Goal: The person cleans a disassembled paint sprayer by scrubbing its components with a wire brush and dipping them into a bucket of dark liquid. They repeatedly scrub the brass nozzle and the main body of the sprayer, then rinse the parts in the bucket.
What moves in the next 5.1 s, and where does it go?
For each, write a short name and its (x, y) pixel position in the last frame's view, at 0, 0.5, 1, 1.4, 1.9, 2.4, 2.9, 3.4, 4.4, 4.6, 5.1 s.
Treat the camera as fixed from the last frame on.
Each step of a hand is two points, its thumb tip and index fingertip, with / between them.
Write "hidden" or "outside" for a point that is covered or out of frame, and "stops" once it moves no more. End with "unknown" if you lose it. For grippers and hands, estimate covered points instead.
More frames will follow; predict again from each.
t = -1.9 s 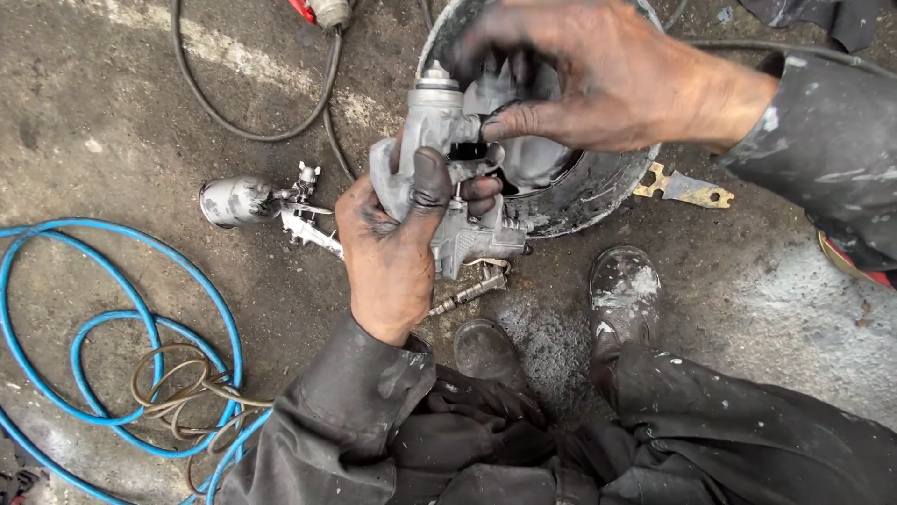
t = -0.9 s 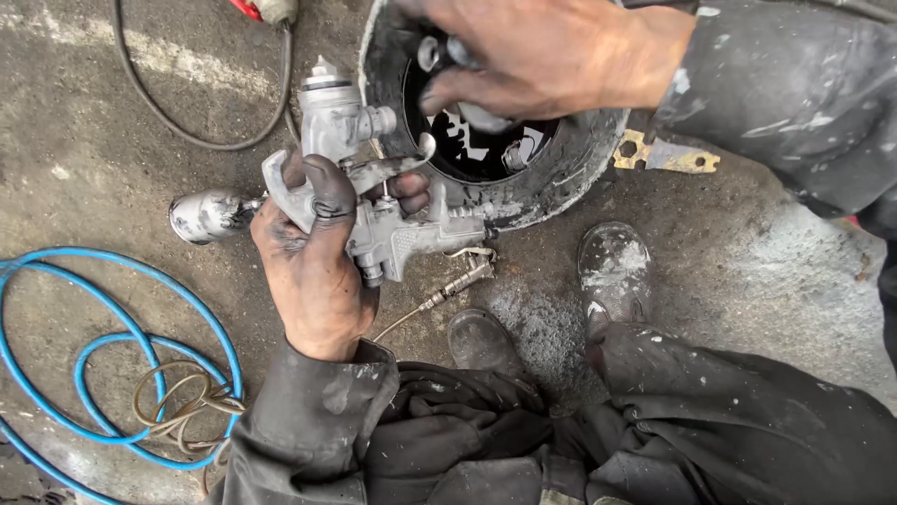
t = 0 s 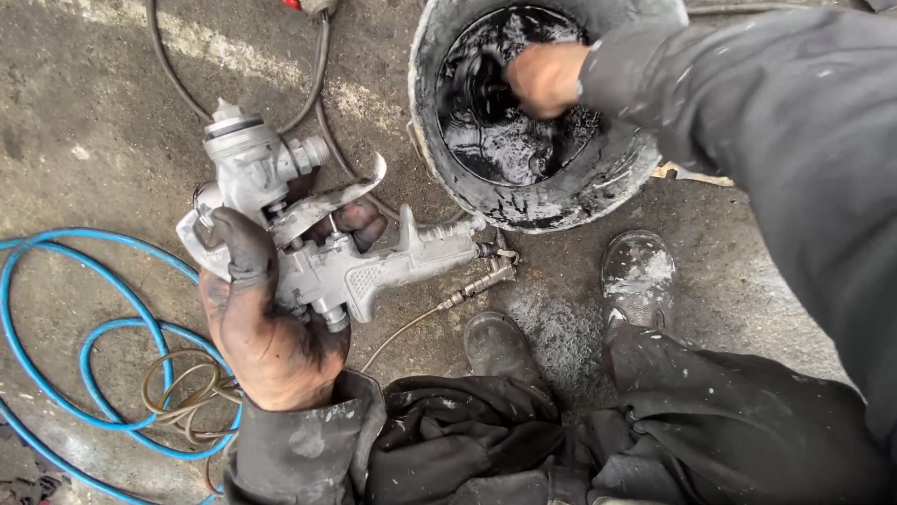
silver spray gun body: (301, 252) (275, 252) (240, 265) (232, 254) (225, 253) (244, 250) (243, 272) (282, 289) (365, 323) (369, 315) (392, 305)
paint cup lid with siphon tube: (493, 93) (506, 63) (493, 78) (516, 123) (510, 87) (497, 120) (488, 111) (489, 125) (474, 134) stops
left hand: (224, 228)/(266, 166) (195, 222)/(249, 167) (146, 241)/(205, 176) (146, 230)/(202, 171) (140, 234)/(210, 176) (179, 224)/(217, 170) (174, 243)/(213, 190) (215, 262)/(248, 195) (270, 227)/(365, 241) (281, 230)/(374, 231) (312, 227)/(403, 212)
right hand: (541, 97)/(548, 97) (496, 39)/(519, 44) (510, 39)/(522, 52) (546, 69)/(545, 79) (529, 56)/(549, 69) (545, 76)/(554, 89) (551, 83)/(563, 88) (525, 69)/(546, 81) (513, 89)/(525, 99) (513, 99)/(523, 101) (429, 193)/(436, 175)

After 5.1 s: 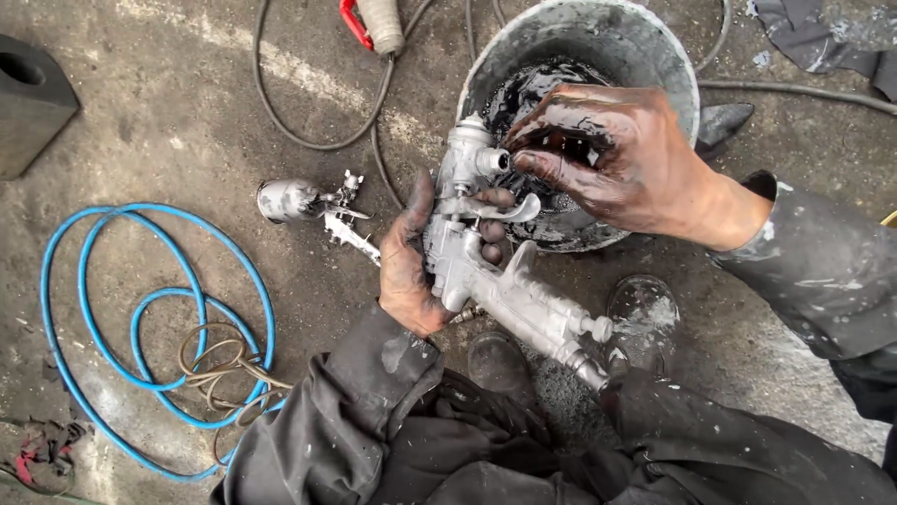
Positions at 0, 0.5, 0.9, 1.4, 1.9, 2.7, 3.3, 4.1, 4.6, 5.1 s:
silver spray gun body: (462, 255) (470, 253) (481, 255) (495, 234) (490, 238) (496, 286) (502, 294) (494, 295) (510, 310) (500, 301)
flat brass multi-wrench: (704, 205) (704, 205) (704, 205) (704, 205) (688, 239) (609, 235) (592, 253) (608, 258) (603, 248) (582, 242)
left hand: (419, 178)/(489, 182) (427, 176)/(509, 195) (446, 188)/(502, 183) (494, 198)/(492, 176) (467, 172)/(486, 174) (474, 196)/(502, 219) (472, 201)/(502, 222) (452, 202)/(495, 223) (489, 208)/(514, 231) (475, 207)/(507, 229)
right hand: (523, 157)/(535, 141) (548, 142)/(576, 142) (572, 188)/(557, 163) (750, 199)/(760, 197) (710, 259)/(724, 244) (618, 256)/(619, 266) (602, 267)/(601, 279) (623, 268)/(612, 271) (604, 269)/(599, 275) (599, 280)/(594, 286)

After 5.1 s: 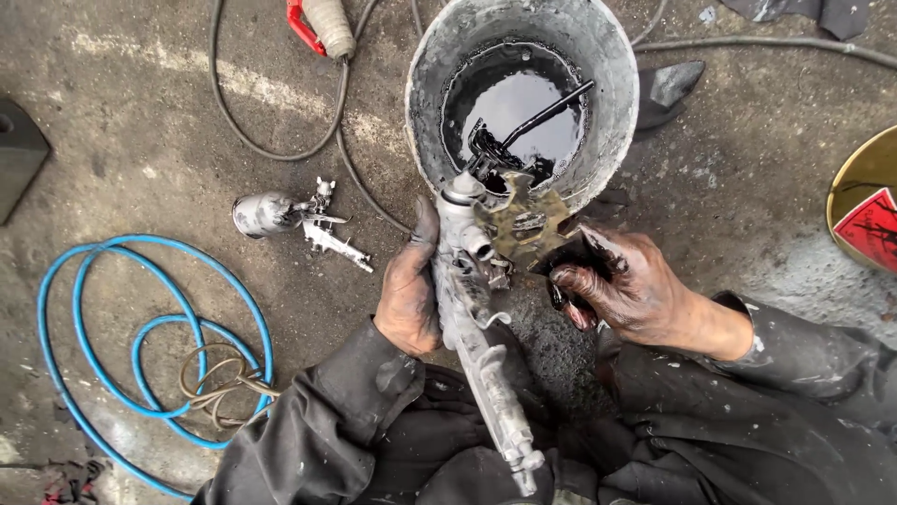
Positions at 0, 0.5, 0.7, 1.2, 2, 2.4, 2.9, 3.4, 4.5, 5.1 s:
silver spray gun body: (465, 302) (450, 300) (457, 291) (486, 315) (471, 280) (491, 287) (450, 296) (478, 302) (486, 329) (468, 308)
flat brass multi-wrench: (537, 231) (554, 199) (557, 228) (522, 243) (664, 155) (640, 156) (607, 242) (567, 260) (561, 281) (579, 258)
left hand: (426, 211)/(462, 228) (407, 204)/(449, 211) (414, 206)/(460, 222) (446, 227)/(470, 246) (442, 211)/(476, 223) (473, 214)/(501, 219) (420, 209)/(447, 232) (453, 216)/(474, 245) (469, 237)/(488, 265) (434, 219)/(478, 222)
right hand: (557, 268)/(554, 273) (616, 239)/(596, 260) (599, 270)/(565, 265) (549, 266)/(543, 264) (637, 188)/(641, 167) (628, 189)/(627, 159) (603, 266)/(602, 262) (568, 278)/(560, 272) (556, 297)/(563, 309) (573, 294)/(551, 272)

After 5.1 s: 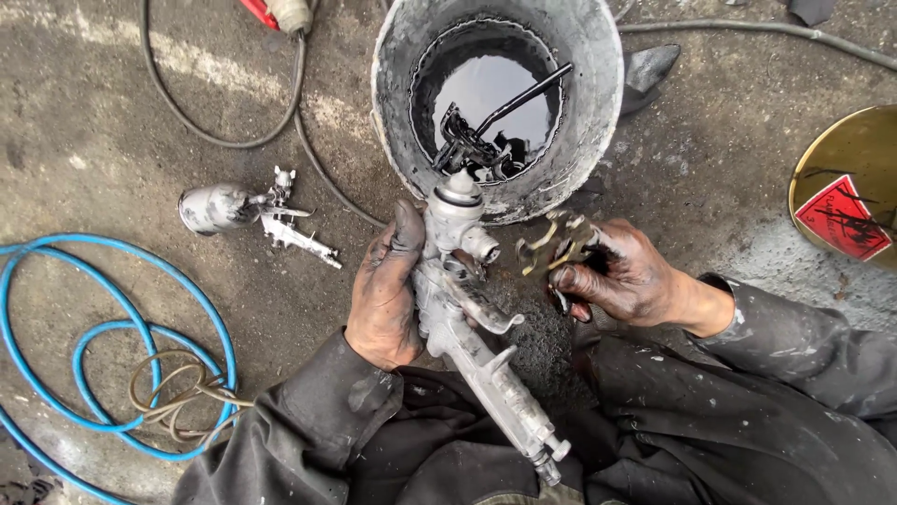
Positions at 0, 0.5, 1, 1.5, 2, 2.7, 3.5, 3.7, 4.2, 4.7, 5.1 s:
silver spray gun body: (448, 306) (464, 324) (439, 309) (422, 331) (418, 337) (417, 336) (413, 316) (441, 323) (446, 324) (425, 302) (436, 310)
flat brass multi-wrench: (563, 245) (560, 247) (515, 228) (506, 239) (502, 247) (506, 242) (546, 190) (526, 204) (506, 207) (562, 141) (497, 197)
left hand: (406, 213)/(455, 212) (438, 225)/(465, 242) (410, 218)/(447, 216) (394, 231)/(435, 235) (391, 242)/(423, 237) (388, 230)/(431, 236) (384, 229)/(419, 217) (410, 220)/(486, 229) (423, 233)/(454, 224) (394, 214)/(440, 220) (399, 218)/(444, 224)
right hand: (558, 285)/(535, 262) (544, 269)/(541, 267) (515, 270)/(506, 259) (517, 284)/(493, 246) (520, 289)/(498, 268) (518, 292)/(493, 266) (547, 251)/(536, 174) (545, 246)/(531, 159) (525, 240)/(511, 153) (603, 198)/(579, 154) (519, 250)/(522, 214)

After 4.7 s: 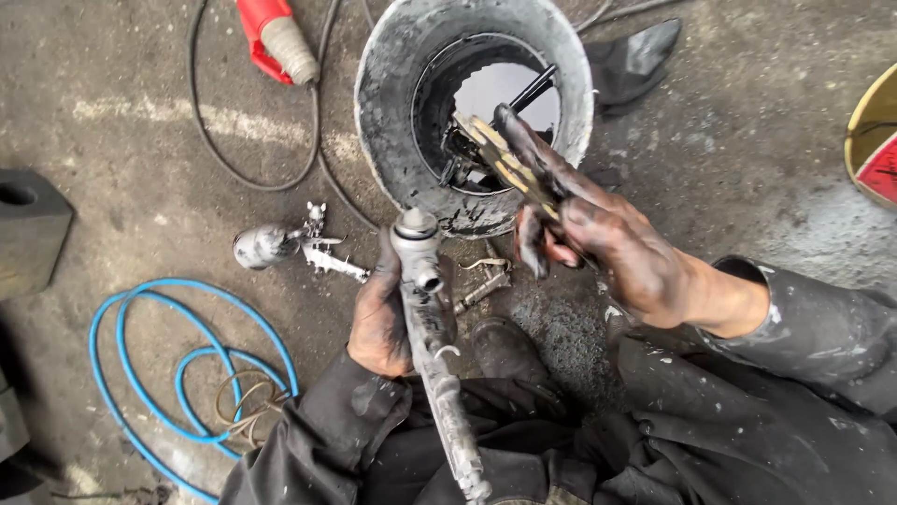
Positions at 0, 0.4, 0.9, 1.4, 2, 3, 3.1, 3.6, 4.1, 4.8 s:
silver spray gun body: (428, 325) (439, 332) (453, 336) (457, 324) (472, 356) (492, 382) (488, 387) (472, 400) (481, 394) (530, 389)
flat brass multi-wrench: (519, 171) (467, 230) (458, 238) (467, 225) (488, 249) (469, 277) (473, 282) (480, 282) (455, 291) (528, 297)
left hand: (389, 242)/(434, 242) (394, 245)/(439, 245) (404, 247)/(468, 232) (401, 240)/(465, 242) (467, 327)/(475, 257) (434, 304)/(484, 288) (436, 315)/(486, 297) (419, 321)/(484, 310) (416, 313)/(492, 294) (455, 325)/(509, 315)
right hand: (575, 221)/(532, 187) (497, 281)/(493, 245) (488, 290)/(487, 247) (484, 276)/(479, 232) (501, 307)/(482, 254) (504, 347)/(479, 334) (494, 344)/(489, 341) (508, 311)/(503, 329) (480, 330)/(470, 329) (541, 314)/(568, 346)

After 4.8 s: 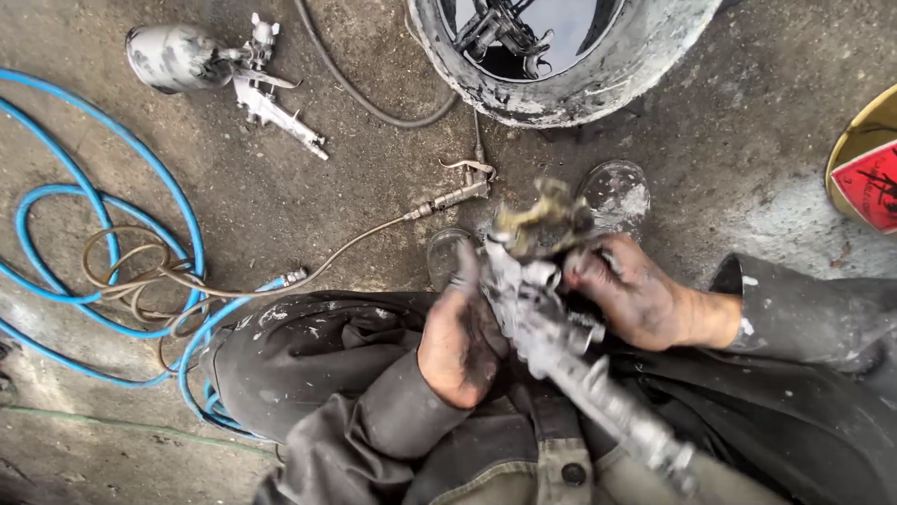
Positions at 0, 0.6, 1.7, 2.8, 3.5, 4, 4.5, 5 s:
silver spray gun body: (540, 325) (529, 362) (566, 355) (540, 323) (530, 369) (538, 364) (549, 364) (569, 351)
flat brass multi-wrench: (547, 227) (521, 298) (555, 261) (601, 209) (591, 292) (587, 296) (650, 363) (656, 365)
left hand: (473, 246)/(518, 243) (485, 318)/(500, 278) (524, 306)/(536, 289) (508, 306)/(539, 299) (512, 348)/(543, 312) (492, 351)/(552, 340) (531, 368)/(554, 334) (539, 367)/(562, 338)
right hand: (565, 248)/(574, 285) (572, 344)/(550, 333) (609, 320)/(584, 300) (596, 268)/(590, 282) (593, 349)/(550, 338) (619, 348)/(591, 326) (651, 388)/(612, 358) (639, 398)/(596, 362)

